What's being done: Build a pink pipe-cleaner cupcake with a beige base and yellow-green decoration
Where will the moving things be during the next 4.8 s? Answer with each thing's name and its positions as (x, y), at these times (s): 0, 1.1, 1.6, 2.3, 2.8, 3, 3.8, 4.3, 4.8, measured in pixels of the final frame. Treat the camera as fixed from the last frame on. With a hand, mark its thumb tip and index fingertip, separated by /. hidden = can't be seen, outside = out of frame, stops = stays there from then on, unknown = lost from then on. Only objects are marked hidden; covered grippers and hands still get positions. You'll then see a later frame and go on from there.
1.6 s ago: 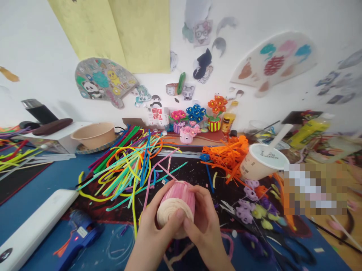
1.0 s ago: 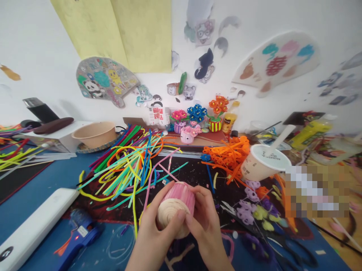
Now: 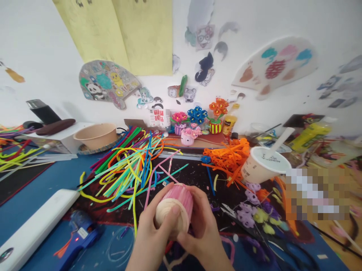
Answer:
pink pipe-cleaner cupcake with beige base: (175, 211) (196, 141) (184, 140) (173, 147) (172, 148) (177, 148) (176, 146) stops
left hand: (176, 201)/(172, 186) (193, 116)/(205, 105) (189, 121)/(191, 114) (186, 128)/(190, 116) (184, 133)/(188, 118) (190, 132)/(192, 115) (187, 130)/(190, 116) (187, 128)/(189, 116) (181, 120)/(184, 116)
right hand: (178, 230)/(185, 191) (177, 144)/(202, 123) (183, 139)/(191, 124) (179, 143)/(180, 121) (182, 143)/(179, 118) (186, 143)/(185, 118) (186, 141)/(182, 118) (184, 144)/(180, 122) (166, 144)/(174, 119)

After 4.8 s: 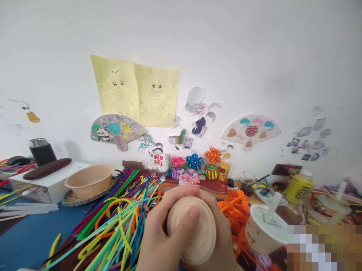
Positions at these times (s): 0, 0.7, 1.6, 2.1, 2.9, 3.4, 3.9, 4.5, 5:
pink pipe-cleaner cupcake with beige base: (191, 227) (194, 228) (200, 221) (205, 215) (206, 215) (210, 231) (207, 243) (202, 245) (203, 253)
left hand: (198, 203)/(197, 192) (208, 210)/(201, 195) (202, 206)/(200, 187) (202, 207)/(201, 183) (220, 224)/(206, 184) (234, 258)/(214, 194) outside/(217, 200) outside/(213, 205) outside/(217, 212)
right hand: (182, 221)/(190, 196) (190, 220)/(192, 197) (181, 225)/(192, 194) (185, 227)/(196, 191) (193, 233)/(197, 193) (195, 245)/(201, 202) (197, 248)/(200, 212) (194, 254)/(191, 217) (197, 261)/(190, 222)

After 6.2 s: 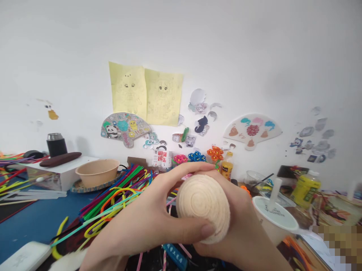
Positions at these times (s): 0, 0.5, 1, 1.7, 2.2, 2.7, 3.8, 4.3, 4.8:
pink pipe-cleaner cupcake with beige base: (203, 207) (203, 208) (204, 207) (204, 186) (197, 172) (195, 172) (194, 177) (196, 180) (198, 183)
left hand: (209, 233)/(209, 169) (214, 233)/(210, 170) (213, 225)/(213, 168) (204, 206)/(208, 156) (196, 182)/(198, 152) (208, 186)/(193, 150) (210, 180)/(192, 163) (211, 180)/(197, 165) (206, 179)/(197, 162)
right hand: (196, 227)/(187, 182) (195, 230)/(188, 183) (190, 229)/(189, 184) (189, 205)/(208, 158) (203, 177)/(200, 154) (211, 174)/(202, 155) (206, 183)/(202, 159) (206, 183)/(202, 161) (208, 183)/(202, 163)

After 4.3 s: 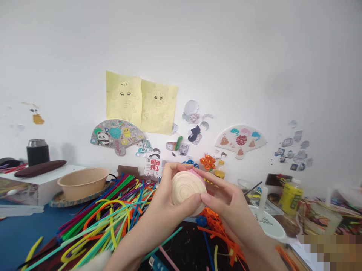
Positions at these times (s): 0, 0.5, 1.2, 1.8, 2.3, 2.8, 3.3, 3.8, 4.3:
pink pipe-cleaner cupcake with beige base: (189, 190) (191, 193) (190, 192) (188, 191) (188, 198) (186, 199) (184, 200) (188, 201) (187, 198)
left hand: (203, 190)/(190, 175) (199, 189)/(190, 172) (198, 187)/(190, 171) (196, 185)/(183, 166) (203, 200)/(186, 166) (200, 202)/(185, 163) (199, 200)/(186, 163) (193, 187)/(185, 162) (190, 181)/(200, 178)
right hand: (198, 193)/(195, 171) (200, 192)/(195, 173) (198, 191)/(191, 169) (204, 190)/(193, 171) (205, 198)/(191, 174) (199, 198)/(189, 175) (198, 198)/(188, 176) (199, 204)/(190, 175) (196, 197)/(192, 173)

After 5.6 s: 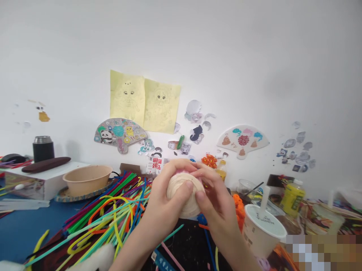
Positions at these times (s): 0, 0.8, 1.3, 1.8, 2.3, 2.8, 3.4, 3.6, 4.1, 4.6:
pink pipe-cleaner cupcake with beige base: (186, 193) (188, 196) (188, 198) (190, 197) (194, 200) (191, 213) (191, 215) (191, 215) (190, 205) (191, 202)
left hand: (195, 180)/(198, 173) (196, 182)/(199, 175) (196, 183)/(198, 178) (199, 183)/(199, 178) (206, 188)/(204, 176) (207, 209)/(207, 185) (203, 213)/(207, 188) (204, 213)/(209, 187) (201, 197)/(202, 176) (204, 192)/(201, 175)
right hand: (194, 188)/(191, 178) (201, 187)/(196, 178) (200, 188)/(194, 179) (201, 184)/(197, 182) (205, 184)/(203, 185) (202, 202)/(207, 199) (202, 207)/(208, 203) (203, 207)/(209, 202) (204, 203)/(203, 201) (207, 195)/(202, 200)

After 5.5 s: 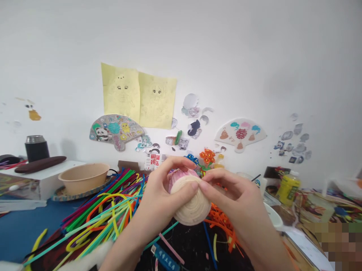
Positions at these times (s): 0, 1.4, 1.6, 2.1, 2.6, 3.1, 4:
pink pipe-cleaner cupcake with beige base: (188, 196) (190, 185) (190, 184) (190, 181) (190, 181) (188, 183) (199, 191)
left hand: (200, 181)/(196, 170) (202, 184)/(200, 168) (204, 186)/(201, 169) (202, 186)/(201, 170) (202, 185)/(201, 169) (202, 184)/(200, 167) (188, 179)/(194, 186)
right hand: (199, 182)/(202, 185) (186, 196)/(194, 158) (187, 195)/(195, 157) (189, 195)/(193, 157) (189, 195)/(194, 155) (186, 192)/(193, 158) (193, 188)/(195, 164)

